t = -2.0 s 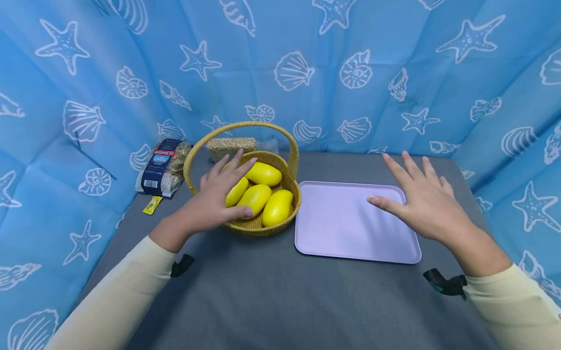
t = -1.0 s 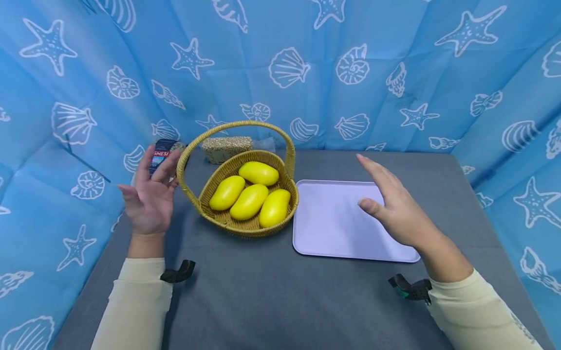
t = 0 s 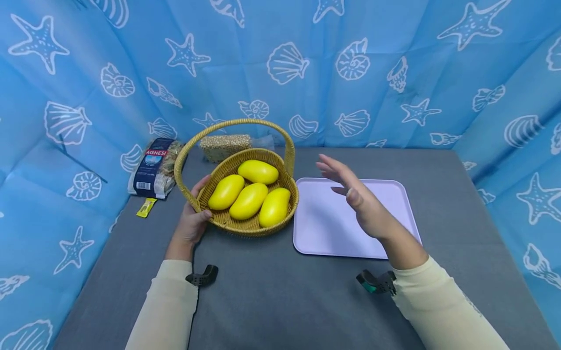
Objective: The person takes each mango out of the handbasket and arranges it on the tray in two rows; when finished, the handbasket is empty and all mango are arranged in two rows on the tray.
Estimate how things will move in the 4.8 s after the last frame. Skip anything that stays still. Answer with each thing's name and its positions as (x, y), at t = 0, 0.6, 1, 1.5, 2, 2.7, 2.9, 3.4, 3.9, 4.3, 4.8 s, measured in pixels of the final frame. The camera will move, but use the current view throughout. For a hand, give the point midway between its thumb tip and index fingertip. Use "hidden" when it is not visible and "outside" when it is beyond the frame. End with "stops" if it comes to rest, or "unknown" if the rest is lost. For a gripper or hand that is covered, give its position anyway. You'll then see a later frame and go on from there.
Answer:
yellow mango: (274, 207) (274, 207) (274, 207) (267, 214) (260, 216) (260, 206) (265, 198) (297, 184) (327, 187) (328, 192) (326, 194)
right hand: (337, 169) (310, 161) (286, 166) (257, 201) (265, 216) (266, 207) (269, 199) (301, 180) (330, 180) (331, 187) (334, 187)

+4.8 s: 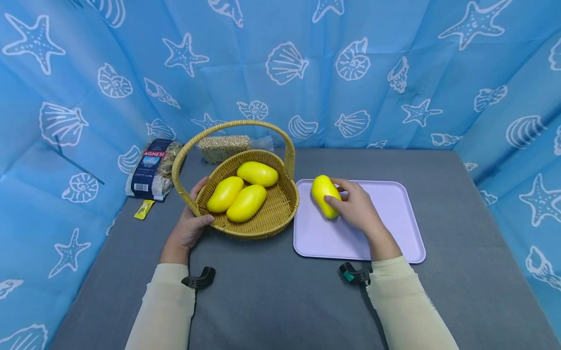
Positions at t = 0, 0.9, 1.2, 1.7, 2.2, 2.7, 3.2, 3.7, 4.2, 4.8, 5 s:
yellow mango: (246, 203) (246, 203) (246, 203) (246, 203) (246, 203) (246, 203) (246, 203) (246, 203) (246, 203) (238, 217) (238, 220)
right hand: (334, 188) (336, 185) (336, 185) (343, 179) (354, 166) (354, 164) (321, 179) (278, 183) (257, 180) (245, 214) (244, 218)

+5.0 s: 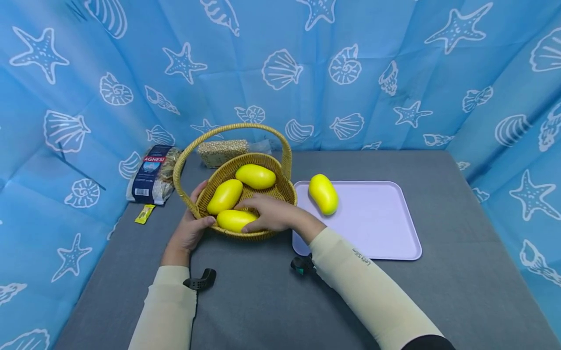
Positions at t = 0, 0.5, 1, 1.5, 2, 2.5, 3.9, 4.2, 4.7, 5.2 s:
yellow mango: (238, 221) (239, 220) (238, 215) (241, 201) (267, 202) (292, 200) (355, 170) (359, 176) (361, 191) (359, 195)
right hand: (243, 219) (244, 219) (244, 213) (248, 201) (275, 203) (300, 203) (362, 171) (366, 175) (366, 188) (366, 191)

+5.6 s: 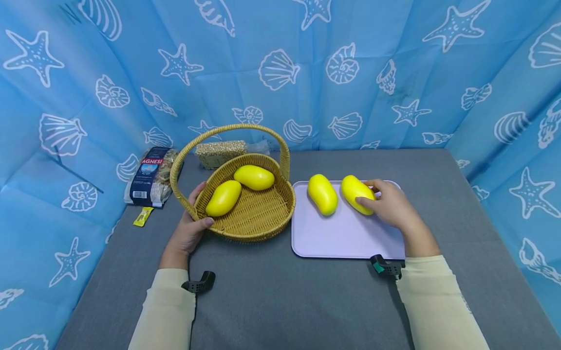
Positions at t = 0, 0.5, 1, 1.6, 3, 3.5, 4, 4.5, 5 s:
right hand: (366, 192) (367, 191) (369, 189) (375, 174) (344, 175) (310, 188) (276, 187) (261, 174) (251, 175)

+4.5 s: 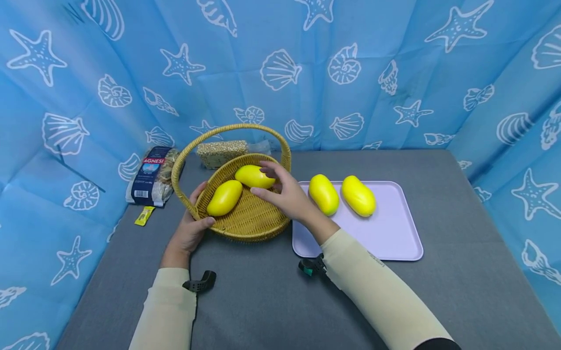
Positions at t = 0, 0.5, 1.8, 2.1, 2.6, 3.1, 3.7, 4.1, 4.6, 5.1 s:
yellow mango: (255, 177) (253, 178) (244, 191) (244, 191) (242, 193) (239, 181) (247, 184) (260, 193) (281, 214) (293, 231)
right hand: (262, 174) (252, 175) (249, 191) (251, 190) (249, 191) (246, 180) (255, 184) (268, 195) (289, 217) (301, 233)

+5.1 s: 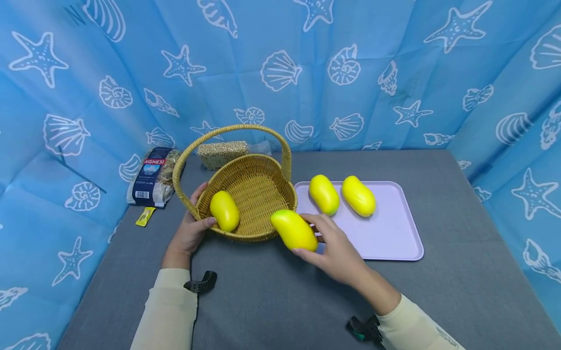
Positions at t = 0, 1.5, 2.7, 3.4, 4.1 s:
yellow mango: (294, 231) (329, 234) (330, 233) (326, 236) (326, 236)
right hand: (302, 233) (335, 234) (337, 235) (337, 238) (341, 249)

